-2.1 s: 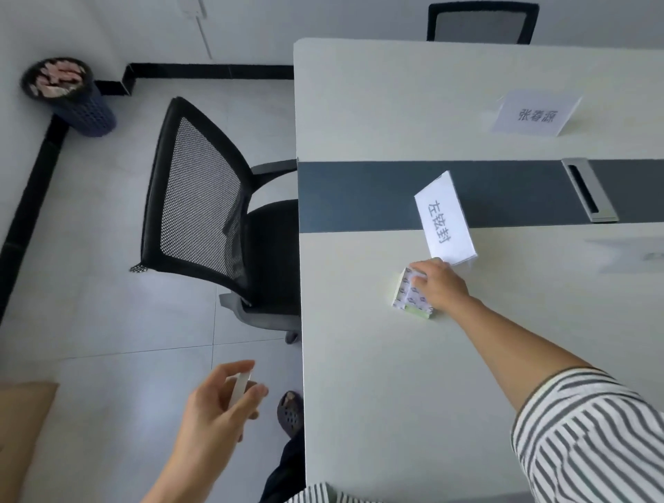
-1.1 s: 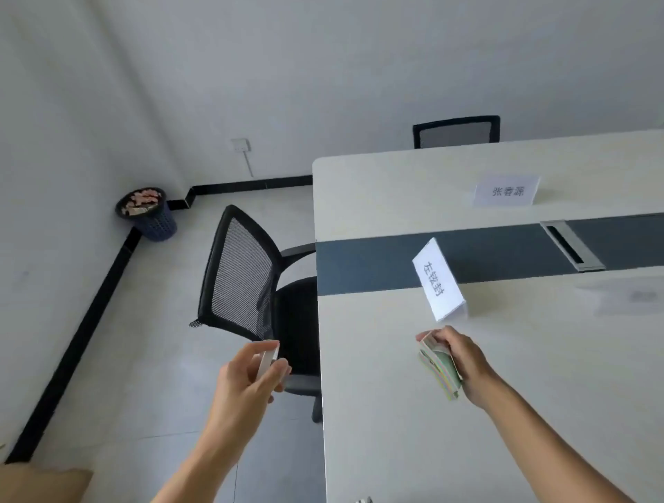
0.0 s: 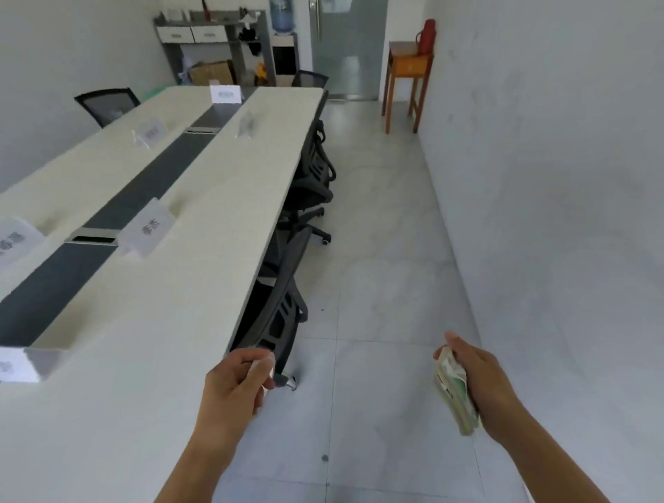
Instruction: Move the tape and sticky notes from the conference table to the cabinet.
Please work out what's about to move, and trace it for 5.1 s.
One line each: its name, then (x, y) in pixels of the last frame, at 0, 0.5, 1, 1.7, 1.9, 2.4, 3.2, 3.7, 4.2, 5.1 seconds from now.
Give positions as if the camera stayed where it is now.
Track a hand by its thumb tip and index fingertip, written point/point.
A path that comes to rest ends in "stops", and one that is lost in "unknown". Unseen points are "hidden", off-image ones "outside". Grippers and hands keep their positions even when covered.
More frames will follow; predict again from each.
patterned sticky note pad: (455, 392) (503, 280) (489, 180) (463, 107) (453, 92) (447, 72) (405, 40) (385, 35) (347, 30) (285, 20)
white tape roll: (264, 375) (358, 263) (383, 166) (388, 107) (387, 85) (394, 67) (365, 43) (350, 34) (321, 33) (264, 19)
left hand: (267, 364)/(275, 363) (355, 256)/(360, 256) (384, 164)/(386, 163) (386, 106)/(388, 106) (386, 84)/(388, 85) (394, 67)/(395, 66) (365, 43)/(366, 43) (349, 34)/(350, 34) (319, 34)/(319, 34) (262, 20)/(262, 20)
right hand: (445, 334)/(434, 365) (503, 248)/(489, 270) (491, 166)/(481, 178) (461, 97)/(455, 110) (452, 82)/(448, 97) (447, 66)/(443, 76) (403, 35)/(401, 43) (383, 32)/(381, 37) (342, 28)/(342, 33) (280, 17)/(283, 24)

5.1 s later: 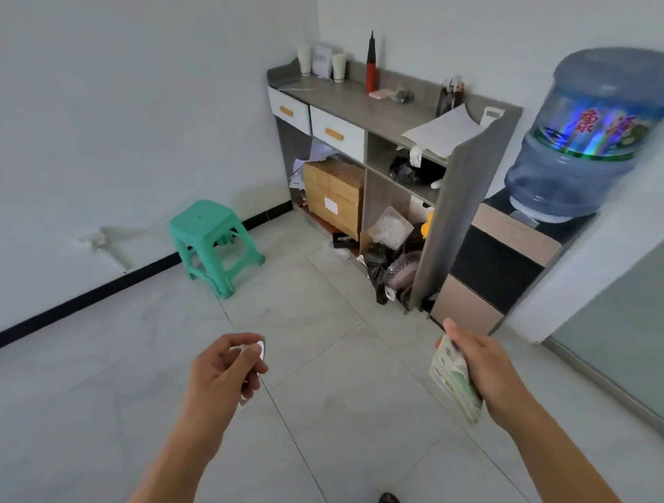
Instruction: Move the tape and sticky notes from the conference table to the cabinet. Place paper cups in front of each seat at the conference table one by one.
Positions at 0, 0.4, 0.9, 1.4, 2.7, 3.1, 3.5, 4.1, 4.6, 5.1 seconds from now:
patterned sticky note pad: (455, 380) (365, 224) (334, 139) (348, 109) (378, 88) stops
white tape roll: (254, 369) (200, 246) (233, 144) (263, 104) (331, 83) (355, 86) stops
stack of paper cups: (339, 67) (339, 67) (339, 67) (339, 67) (339, 67) (339, 67) (339, 67) (337, 68) (323, 68) (308, 87)
left hand: (257, 349)/(266, 346) (201, 229)/(207, 228) (234, 132)/(238, 131) (264, 97)/(267, 96) (330, 87)/(336, 86) (353, 89)/(357, 90) (344, 85)/(346, 83) (308, 90)/(312, 92) (309, 74)/(319, 71) (298, 83)/(313, 75)
right hand: (444, 320)/(445, 361) (357, 192)/(350, 210) (329, 110)/(331, 139) (350, 88)/(342, 103) (371, 95)/(376, 89) (369, 99)/(374, 94) (363, 97)/(366, 90) (327, 66)/(343, 57) (314, 60)/(331, 58) (313, 81)/(312, 79)

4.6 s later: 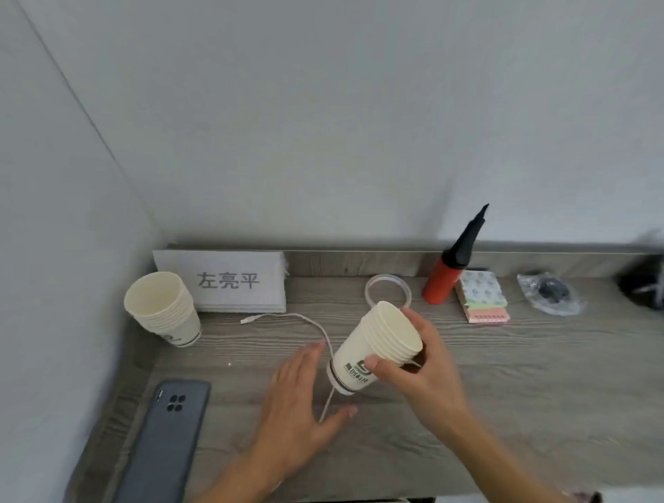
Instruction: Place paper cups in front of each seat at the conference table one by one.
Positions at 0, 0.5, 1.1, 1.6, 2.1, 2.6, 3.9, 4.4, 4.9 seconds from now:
stack of paper cups: (373, 348) outside outside outside outside hidden hidden hidden hidden
left hand: (355, 410)/(324, 344) outside outside outside unknown
right hand: (363, 367)/(392, 314) outside outside outside unknown

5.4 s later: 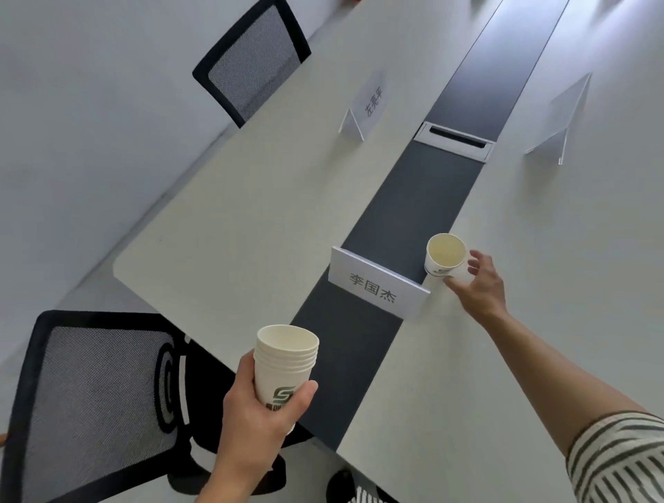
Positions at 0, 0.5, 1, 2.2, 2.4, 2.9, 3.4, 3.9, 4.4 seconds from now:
stack of paper cups: (284, 373) (279, 477) outside hidden hidden outside outside outside outside
left hand: (320, 395)/(288, 359) outside/(282, 465) outside unknown
right hand: (444, 277)/(469, 255) (521, 471)/(523, 459) unknown

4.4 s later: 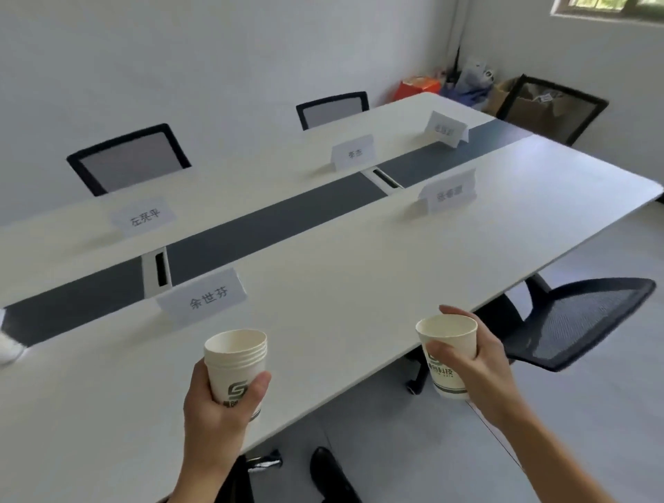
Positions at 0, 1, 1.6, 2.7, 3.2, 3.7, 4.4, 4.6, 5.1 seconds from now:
stack of paper cups: (237, 373) (151, 293) (164, 291) (390, 316) outside outside outside outside outside
white paper cup: (448, 355) (254, 241) (247, 249) stops
left hand: (276, 378)/(244, 364) (179, 287)/(152, 292) (188, 287)/(160, 292) (400, 351)/(398, 287) outside outside outside outside outside
right hand: (431, 352)/(435, 309) (244, 250)/(255, 233) (253, 254)/(263, 231) (413, 308)/(416, 312) outside outside outside outside outside

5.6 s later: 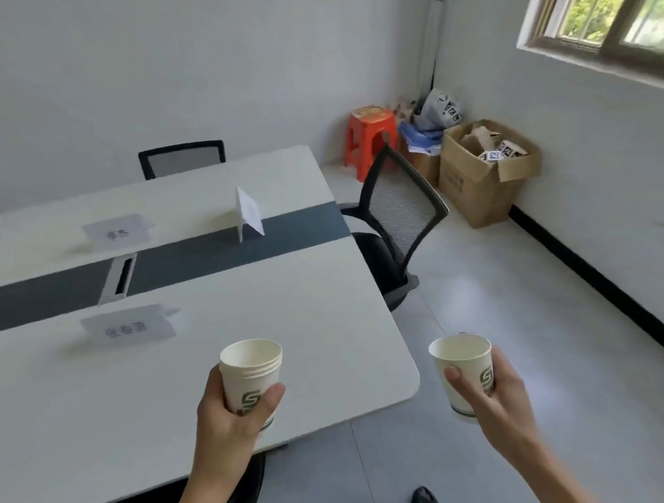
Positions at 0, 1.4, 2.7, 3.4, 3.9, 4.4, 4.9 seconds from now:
stack of paper cups: (251, 382) (88, 341) (372, 371) (600, 315) (654, 214) (632, 141) (513, 90)
white paper cup: (464, 374) (182, 267) (200, 265) hidden hidden hidden hidden
white paper cup: hidden hidden hidden (654, 311) outside outside (586, 69)
left hand: (285, 390)/(261, 371) (106, 333)/(92, 338) (383, 409)/(384, 346) (617, 348)/(619, 304) outside (653, 151)/(633, 137) (531, 91)/(509, 96)
right hand: (448, 376)/(450, 348) (196, 291)/(209, 271) (403, 364)/(407, 368) outside outside outside/(654, 115) (581, 68)/(578, 68)

